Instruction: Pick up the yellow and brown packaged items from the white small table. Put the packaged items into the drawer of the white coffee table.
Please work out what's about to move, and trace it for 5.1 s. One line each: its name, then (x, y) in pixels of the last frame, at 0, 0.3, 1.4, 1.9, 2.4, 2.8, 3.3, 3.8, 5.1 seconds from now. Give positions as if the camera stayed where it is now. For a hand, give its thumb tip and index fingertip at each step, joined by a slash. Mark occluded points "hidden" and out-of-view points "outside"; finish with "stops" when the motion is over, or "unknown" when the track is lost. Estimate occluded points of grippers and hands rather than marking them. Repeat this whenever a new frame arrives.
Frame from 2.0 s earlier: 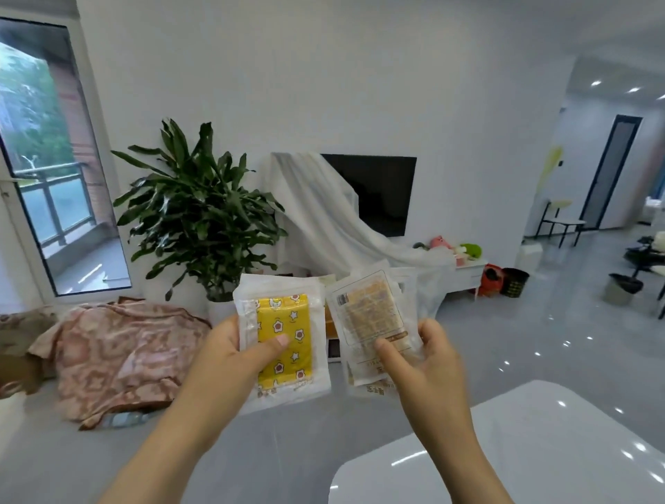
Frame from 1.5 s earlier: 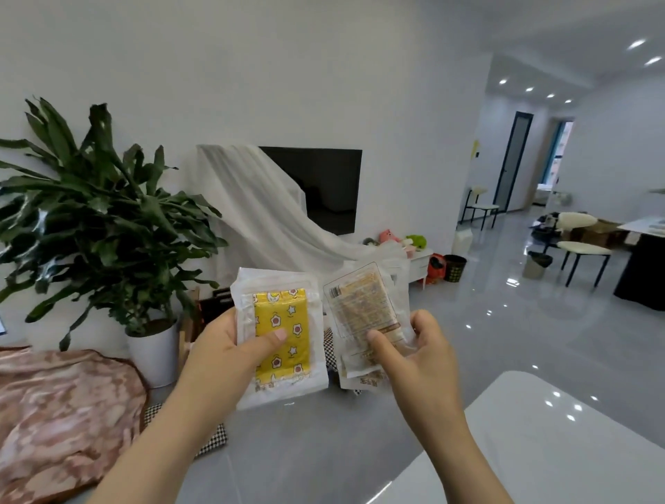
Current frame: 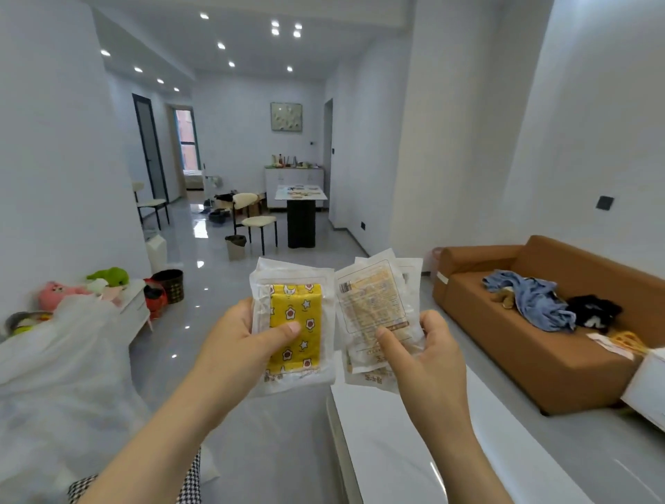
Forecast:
bunch of yellow patterned packets: (294, 326) (300, 296) (379, 251) (372, 326) (366, 416) (358, 444) (370, 453) stops
bunch of brown printed packets: (376, 313) (376, 296) (423, 272) (411, 357) (399, 457) (380, 487) (370, 491) outside outside
white coffee table drawer: hidden hidden hidden (355, 495) (355, 495) (355, 495) (355, 495) (355, 495) (335, 494)
left hand: (297, 320)/(301, 303) (301, 290)/(305, 279) (378, 246)/(386, 241) (370, 320)/(376, 319) (364, 412)/(372, 407) (356, 441)/(363, 437) (368, 447)/(377, 434) (334, 473)/(342, 472) (332, 484)/(347, 475)
right hand: (379, 330)/(391, 332) (366, 302)/(378, 308) (403, 262)/(404, 263) (390, 339)/(391, 344) (380, 442)/(381, 447) (361, 474)/(362, 479) (350, 477)/(350, 483) (341, 498)/(342, 503) outside

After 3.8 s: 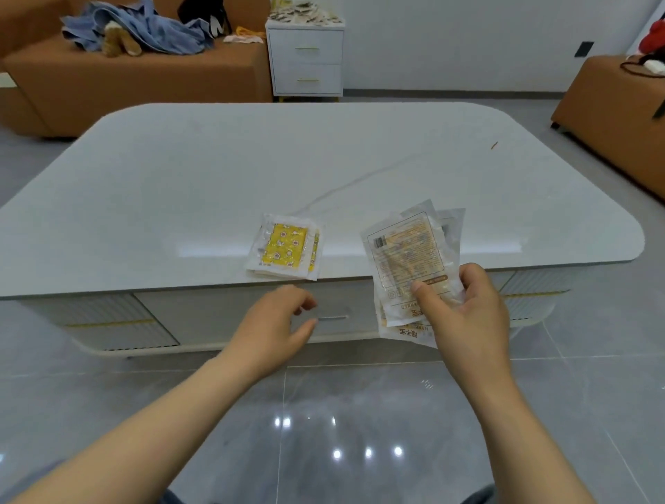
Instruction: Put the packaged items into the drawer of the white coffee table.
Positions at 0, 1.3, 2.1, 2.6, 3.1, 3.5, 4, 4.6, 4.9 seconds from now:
bunch of yellow patterned packets: (286, 247) (286, 247) (286, 247) (286, 247) (290, 246) (290, 245) (311, 286) (302, 381) (302, 381)
bunch of brown printed packets: (414, 268) (421, 291) (403, 334) (379, 364) stops
white coffee table drawer: (324, 312) (335, 335) (331, 379) (340, 378) stops
left hand: (315, 319)/(318, 302) (327, 334)/(319, 296) (345, 412)/(295, 399) (333, 381)/(308, 382) (298, 254)/(257, 241) (297, 266)/(264, 244) (303, 325)/(302, 303) (326, 367)/(321, 336) (355, 305)/(355, 282)
right hand: (418, 281)/(429, 281) (430, 313)/(444, 313) (406, 341)/(408, 327) (392, 350)/(408, 317) (384, 357)/(377, 330) (380, 358)/(375, 335) (395, 345)/(391, 321) (401, 369)/(391, 340) (394, 309)/(391, 291)

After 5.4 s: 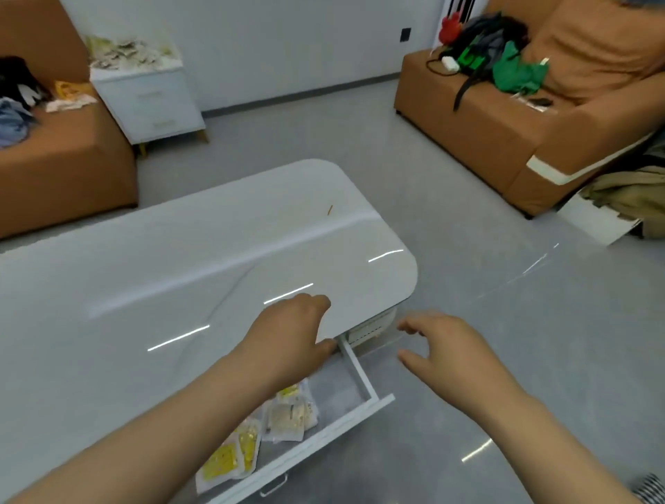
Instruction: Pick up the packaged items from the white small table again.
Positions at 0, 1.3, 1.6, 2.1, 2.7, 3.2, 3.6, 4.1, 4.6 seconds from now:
left hand: (337, 337)/(328, 310) outside outside outside outside outside outside outside outside
right hand: (400, 350)/(393, 325) outside outside outside outside outside outside outside outside

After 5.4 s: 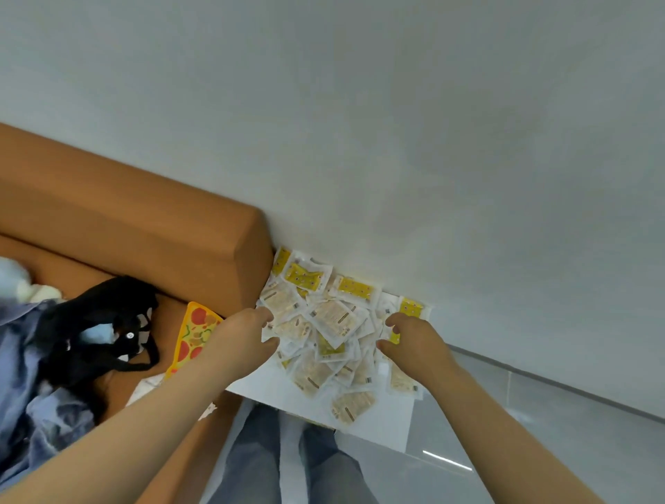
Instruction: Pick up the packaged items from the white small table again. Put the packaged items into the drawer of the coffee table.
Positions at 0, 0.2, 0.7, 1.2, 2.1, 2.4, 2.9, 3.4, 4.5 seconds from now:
bunch of creased yellow packets: (303, 274) (303, 274) (307, 276) (313, 285) (307, 288) (301, 287) (291, 282) (295, 280) hidden
bunch of yellow patterned packets: (354, 288) (354, 288) (356, 289) (355, 293) (338, 324) (344, 323) (353, 306) (384, 314) hidden
left hand: (279, 332)/(272, 313) (285, 309)/(275, 291) (306, 277)/(287, 250) (316, 281)/(300, 262) (311, 287)/(290, 268) (306, 287)/(288, 268) (295, 281)/(288, 269) (296, 283)/(292, 264) unknown
right hand: (378, 338)/(387, 319) (372, 318)/(385, 306) (361, 290)/(378, 299) (355, 292)/(375, 296) (343, 322)/(348, 325) (348, 321)/(355, 326) (357, 306)/(363, 307) (388, 320)/(398, 322) unknown

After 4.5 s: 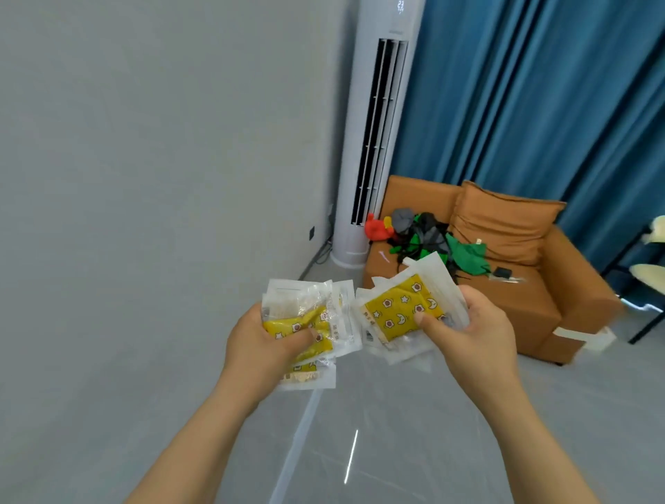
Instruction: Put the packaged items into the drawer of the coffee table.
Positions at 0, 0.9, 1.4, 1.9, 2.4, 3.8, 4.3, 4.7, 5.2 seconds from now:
bunch of creased yellow packets: (306, 329) (590, 249) outside outside outside outside outside hidden hidden
bunch of yellow patterned packets: (406, 309) outside outside outside outside outside outside hidden hidden
left hand: (315, 335)/(303, 309) (595, 254)/(596, 234) outside outside outside outside outside unknown
right hand: (414, 312)/(426, 298) outside outside outside outside outside outside unknown

